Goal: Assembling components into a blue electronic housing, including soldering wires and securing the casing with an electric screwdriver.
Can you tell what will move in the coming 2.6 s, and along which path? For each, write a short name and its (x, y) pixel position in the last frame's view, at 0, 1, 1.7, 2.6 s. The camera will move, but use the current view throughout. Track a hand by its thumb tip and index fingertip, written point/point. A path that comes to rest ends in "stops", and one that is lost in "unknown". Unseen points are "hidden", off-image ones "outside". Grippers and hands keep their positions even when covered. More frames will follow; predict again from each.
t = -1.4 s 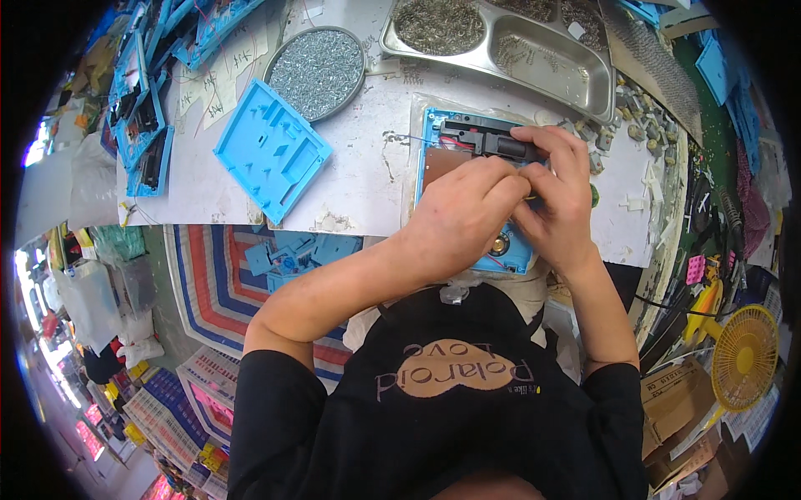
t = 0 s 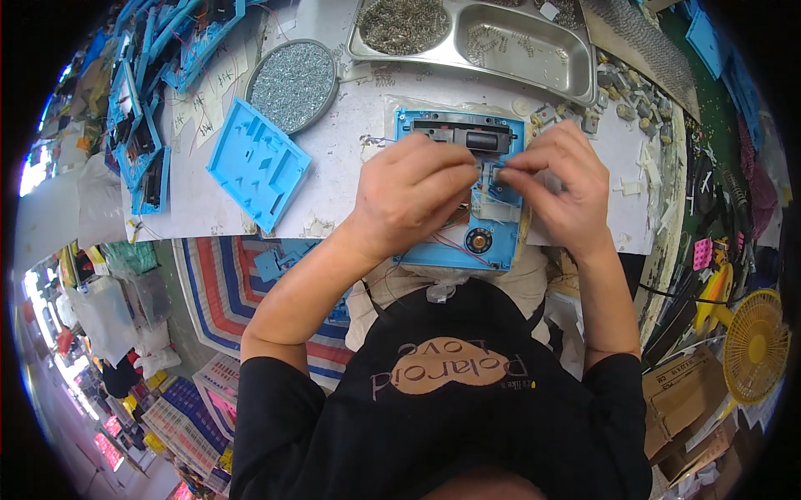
black-handled soldering iron: hidden hidden (745, 260) (582, 263)
thin blue wire: (487, 166) (509, 172) hidden hidden
left hand: (465, 189)/(477, 174) (486, 173)/(497, 164) (488, 180)/(497, 171) (479, 194)/(498, 185)
right hand: (505, 173)/(518, 163) (518, 181)/(527, 175) (745, 245)/(741, 246) (563, 267)/(583, 245)

